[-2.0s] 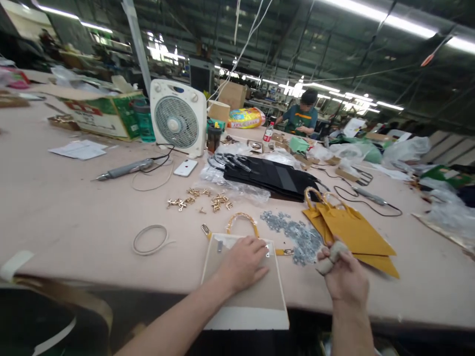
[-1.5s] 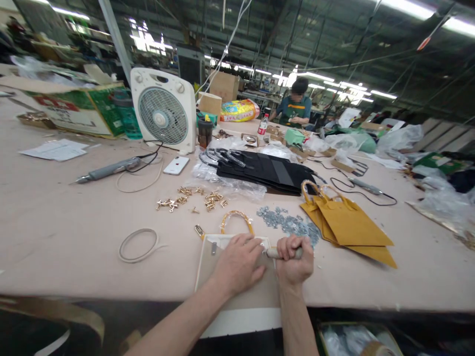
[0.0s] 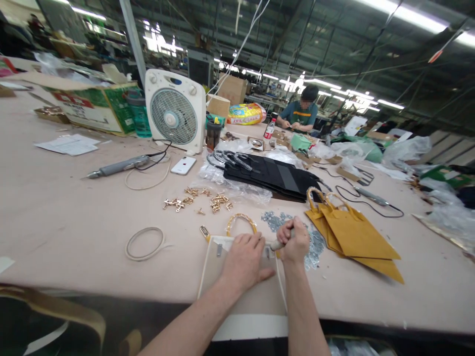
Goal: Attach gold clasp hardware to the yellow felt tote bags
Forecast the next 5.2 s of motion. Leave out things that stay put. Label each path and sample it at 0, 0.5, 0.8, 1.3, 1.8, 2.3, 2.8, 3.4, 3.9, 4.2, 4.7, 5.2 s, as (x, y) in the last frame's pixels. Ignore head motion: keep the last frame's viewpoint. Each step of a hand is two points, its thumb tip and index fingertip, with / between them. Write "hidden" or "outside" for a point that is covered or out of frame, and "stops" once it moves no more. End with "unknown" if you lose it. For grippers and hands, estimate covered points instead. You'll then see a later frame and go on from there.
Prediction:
hand tool with gray wrapped handle: (282, 240) (273, 246) (281, 243) (285, 245) (286, 251) (294, 256) (268, 252) (257, 237) (260, 235) (252, 238) (251, 238) (258, 239)
left hand: (274, 274)/(268, 241) (274, 271)/(267, 244) (274, 273)/(266, 243) (273, 272)/(268, 242) (249, 261)/(257, 240) (248, 254)/(253, 253) (245, 251)/(252, 250) (243, 251)/(249, 251) (245, 256)/(250, 241) (244, 252)/(249, 241) (244, 250)/(250, 243) (247, 262)/(249, 242)
right hand: (296, 218)/(290, 228) (277, 220)/(273, 234) (292, 218)/(286, 231) (295, 227)/(288, 243) (308, 236)/(297, 243) (320, 242)/(304, 249) (281, 240)/(266, 249) (256, 224)/(249, 238) (274, 209)/(266, 221) (258, 205)/(254, 218) (257, 212)/(252, 225) (273, 221)/(265, 231)

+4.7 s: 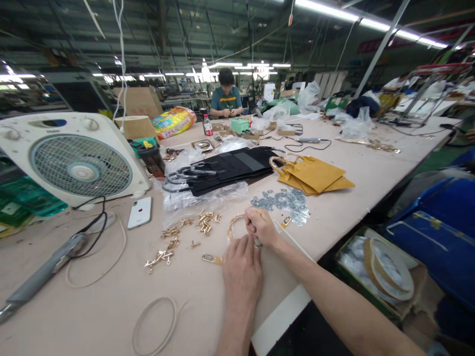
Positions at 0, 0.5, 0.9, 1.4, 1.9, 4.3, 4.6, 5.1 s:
hand tool with gray wrapped handle: (256, 235) (263, 232) (257, 241) (262, 233) (260, 251) (255, 256) (277, 249) (245, 273)
left hand: (256, 248)/(256, 238) (265, 256)/(256, 239) (266, 258)/(257, 241) (268, 259)/(257, 242) (267, 258)/(258, 246) (266, 262)/(256, 247) (239, 269)/(234, 248) (233, 267)/(235, 255)
right hand: (247, 211)/(250, 224) (264, 208)/(263, 221) (252, 213)/(256, 230) (256, 215)/(261, 231) (262, 229)/(267, 246) (252, 231)/(258, 247) (282, 220)/(282, 233) (250, 242)/(248, 263)

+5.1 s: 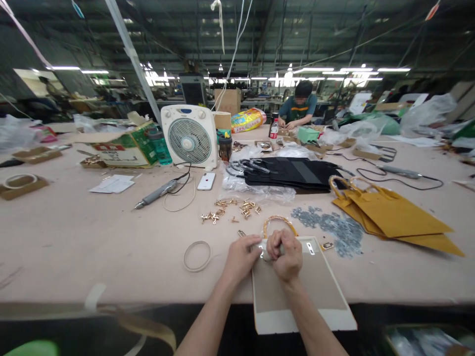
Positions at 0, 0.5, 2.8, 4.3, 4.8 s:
hand tool with gray wrapped handle: (272, 253) (263, 257) hidden hidden hidden
long tape strip with tan backing: (141, 324) (141, 324) hidden outside outside
right hand: (285, 233)/(277, 248) (264, 245)/(262, 263) (319, 237)/(307, 249) unknown

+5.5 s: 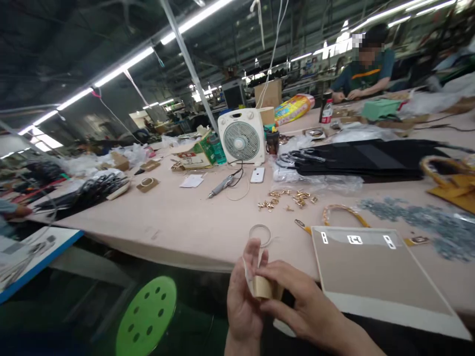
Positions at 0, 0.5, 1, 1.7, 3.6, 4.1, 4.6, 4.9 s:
long tape strip with tan backing: (263, 287) (223, 297) (226, 322) (316, 310) hidden hidden hidden (340, 275)
left hand: (237, 265)/(255, 260) (169, 271)/(159, 285) (220, 261)/(224, 265) (325, 281)/(325, 262) unknown
right hand: (265, 303)/(253, 278) (268, 317)/(260, 320) outside/(247, 319) (342, 280)/(334, 281) (425, 239)/(418, 242) (394, 232)/(397, 239) (389, 238)/(382, 226) (384, 228)/(383, 225)

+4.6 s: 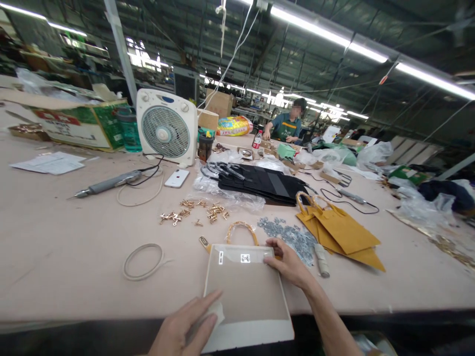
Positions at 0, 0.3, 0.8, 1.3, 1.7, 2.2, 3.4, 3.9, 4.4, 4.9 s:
long tape strip with tan backing: hidden (211, 319) (204, 333) (211, 336) (209, 352) (209, 346) (186, 348) (187, 336) (195, 335) outside
right hand: (267, 258)/(266, 247) (266, 249)/(266, 246) (219, 317)/(210, 311) (225, 327)/(216, 336) (250, 275)/(248, 276) (244, 256)/(243, 261) (247, 246)/(246, 241) (207, 313)/(197, 310) (210, 315)/(206, 326) (228, 296)/(224, 299)

